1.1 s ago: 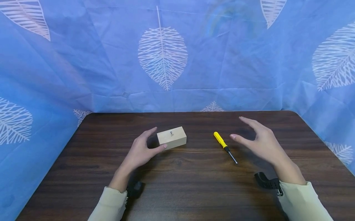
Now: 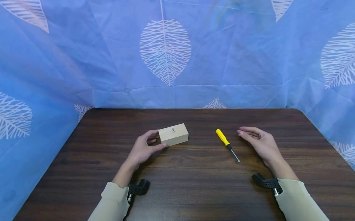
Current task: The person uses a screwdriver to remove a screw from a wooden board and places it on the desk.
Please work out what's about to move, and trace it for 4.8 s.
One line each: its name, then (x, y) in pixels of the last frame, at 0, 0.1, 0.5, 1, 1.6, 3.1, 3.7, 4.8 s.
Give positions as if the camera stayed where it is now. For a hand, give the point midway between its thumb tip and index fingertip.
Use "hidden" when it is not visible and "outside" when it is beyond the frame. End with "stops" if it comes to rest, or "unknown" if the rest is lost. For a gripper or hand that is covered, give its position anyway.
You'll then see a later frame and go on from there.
yellow-handled screwdriver: (226, 143) (226, 143) (226, 143) (227, 143) (228, 131) (189, 114) (177, 113) (169, 114)
right hand: (243, 130) (241, 130) (231, 132) (225, 138) (231, 123) (198, 108) (184, 108) (169, 109)

